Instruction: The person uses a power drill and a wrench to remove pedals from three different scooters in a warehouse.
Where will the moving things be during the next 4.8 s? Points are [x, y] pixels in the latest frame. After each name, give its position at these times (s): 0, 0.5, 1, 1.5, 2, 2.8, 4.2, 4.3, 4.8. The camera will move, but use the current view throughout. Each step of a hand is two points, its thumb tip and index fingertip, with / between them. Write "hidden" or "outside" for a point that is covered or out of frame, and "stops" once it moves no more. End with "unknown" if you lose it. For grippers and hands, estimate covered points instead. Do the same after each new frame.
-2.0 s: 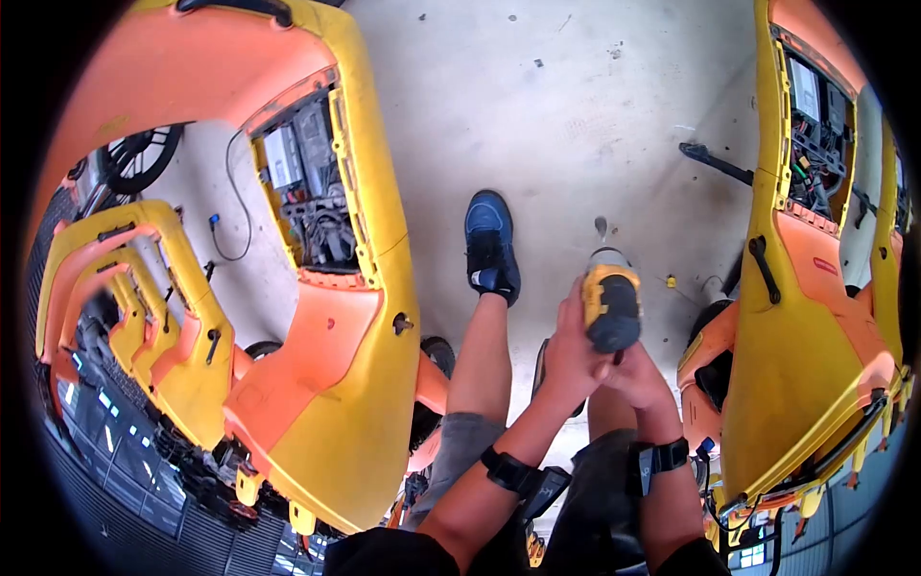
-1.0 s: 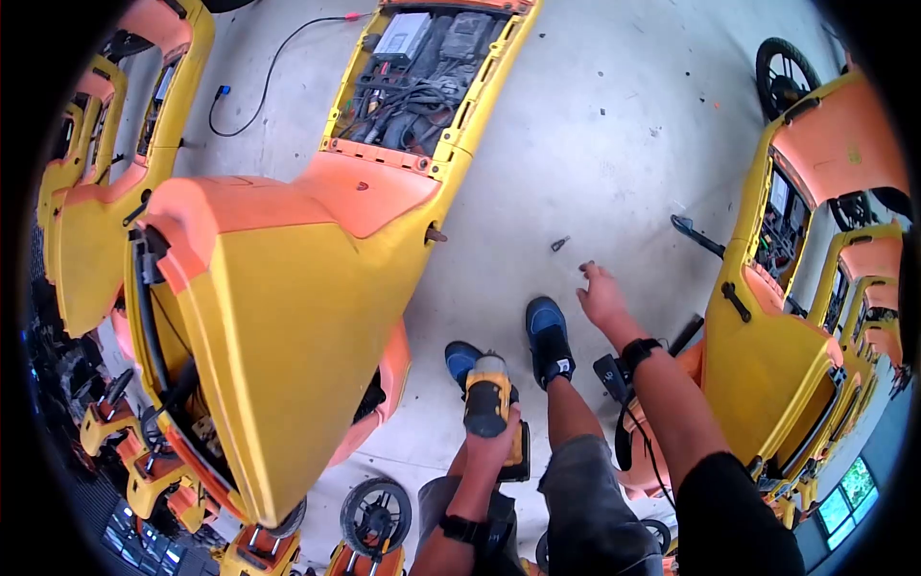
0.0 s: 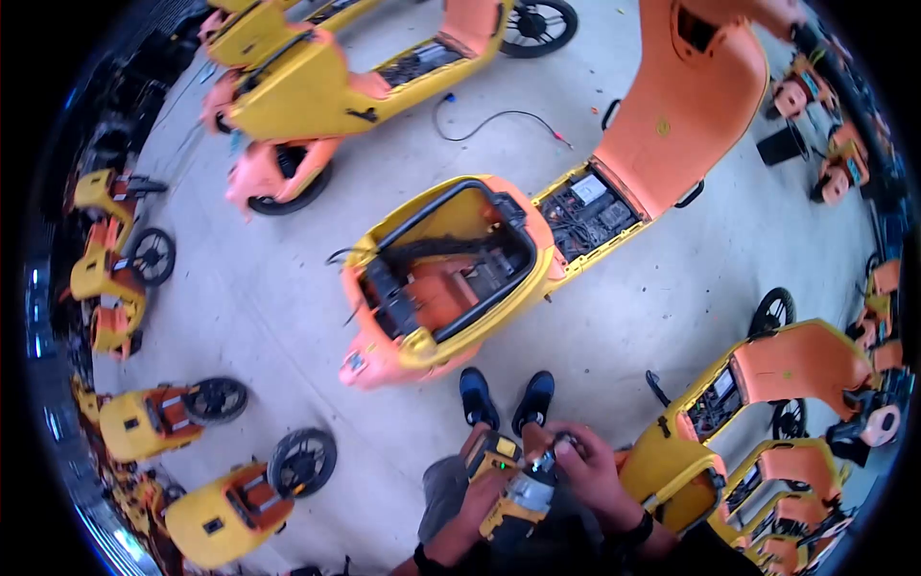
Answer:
yellow DeWalt impact driver: [518, 497] outside outside [190, 547] [111, 436] [104, 190] [390, 145] stops
metal socket bit: [563, 441] outside outside [104, 506] [59, 398] [107, 165] [389, 114] [385, 117] [390, 121]
left hand: [510, 485]/[516, 465] outside outside [191, 549]/[180, 530] [122, 440]/[114, 421] [98, 206]/[108, 189] [370, 134]/[375, 145] [370, 134]/[373, 143] [365, 111]/[368, 118]
right hand: [561, 441]/[549, 423] outside outside [114, 537]/[117, 525] [52, 395]/[61, 389] [90, 168]/[119, 155] [378, 142]/[376, 142] [377, 146]/[375, 146] [381, 149]/[380, 146]

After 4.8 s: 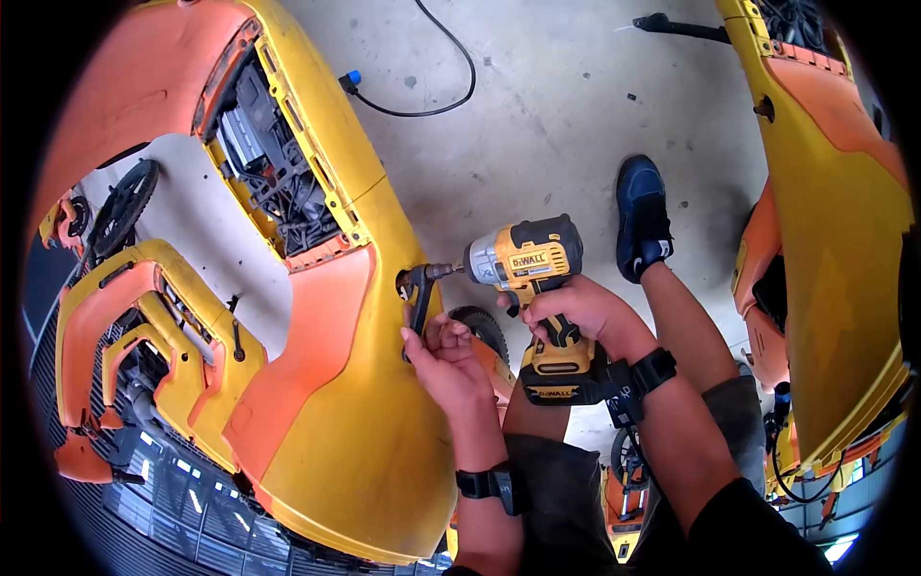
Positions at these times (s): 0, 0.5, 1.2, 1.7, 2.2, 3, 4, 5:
yellow DeWalt impact driver: [532, 274] [531, 277] [526, 274] [527, 276] [539, 278] [610, 340] outside outside
metal socket bit: [439, 269] [439, 271] [433, 271] [435, 272] [450, 274] [492, 326] hidden outside
black pedal crank arm: [419, 305] [416, 303] [418, 300] [418, 301] [421, 308] [412, 324] hidden hidden
left hand: [403, 330]/[412, 305] [405, 324]/[410, 300] [408, 327]/[416, 297] [408, 328]/[418, 301] [404, 330]/[416, 303] [463, 313]/[487, 292] outside outside
right hand: [534, 311]/[510, 299] [529, 317]/[505, 305] [526, 318]/[511, 306] [529, 317]/[515, 306] [542, 318]/[514, 296] [609, 399]/[582, 367] outside outside

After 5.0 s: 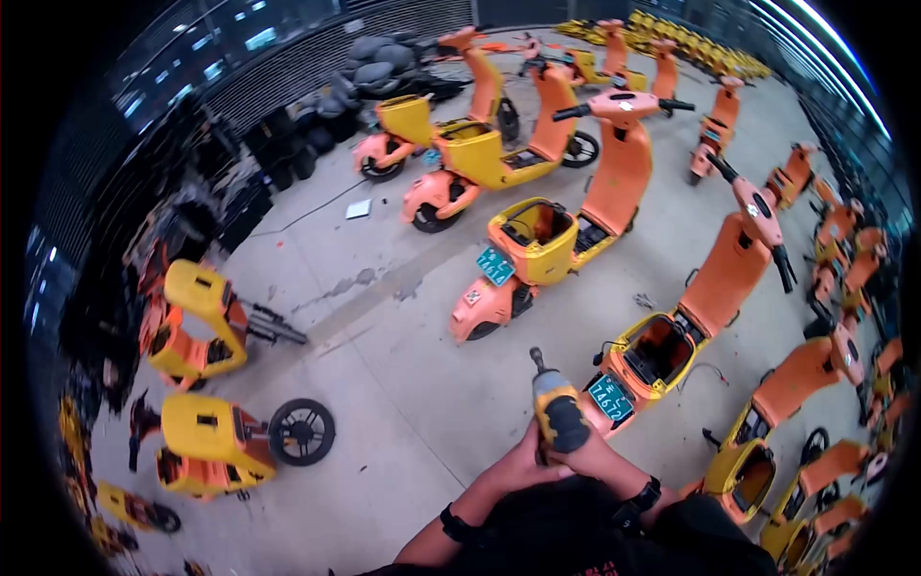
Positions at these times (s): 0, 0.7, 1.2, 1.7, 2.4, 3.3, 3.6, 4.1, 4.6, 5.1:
yellow DeWalt impact driver: [558, 413] [536, 291] [576, 265] [589, 270] [609, 301] [614, 322] stops
metal socket bit: [537, 356] [558, 271] [602, 266] [613, 273] [630, 309] [632, 326] [632, 329] stops
left hand: [566, 464]/[558, 410] [552, 298]/[547, 296] [587, 271]/[584, 265] [595, 276]/[596, 275] [609, 303]/[615, 306] [613, 322]/[618, 327] stops
right hand: [545, 449]/[545, 416] [570, 290]/[566, 277] [607, 271]/[601, 273] [607, 318]/[609, 330] [634, 342]/[633, 352] [621, 350]/[615, 357] stops

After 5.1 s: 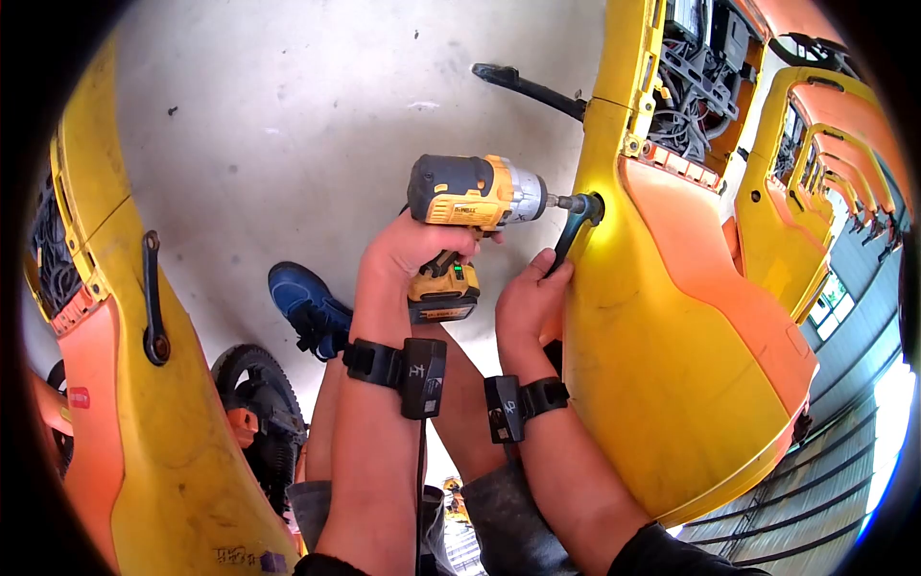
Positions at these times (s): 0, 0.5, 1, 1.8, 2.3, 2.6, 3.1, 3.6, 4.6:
yellow DeWalt impact driver: [469, 202] [464, 202] [420, 234] [338, 447] [322, 440] [325, 436] [327, 392] [261, 349] [281, 342]
metal socket bit: [571, 203] [572, 202] [529, 217] [416, 375] [317, 310] [233, 328] [216, 366] [161, 355] [179, 354]
black pedal crank arm: [153, 298] [153, 298] [153, 298] [153, 298] [153, 298] [153, 298] [153, 298] [153, 298] [189, 346]
left hand: [473, 244]/[495, 209] [469, 244]/[490, 215] [428, 280]/[453, 231] [378, 470]/[355, 430] [364, 445]/[341, 418] [376, 437]/[303, 397] [304, 434]/[293, 384] [211, 341]/[192, 301] [208, 325]/[213, 312]
right hand: [549, 250]/[552, 255] [547, 249]/[551, 254] [550, 248]/[552, 252] [461, 327]/[406, 329] [403, 375]/[414, 285] [369, 505]/[315, 384] [315, 412]/[302, 370] [264, 397]/[248, 379] [284, 395]/[267, 375]

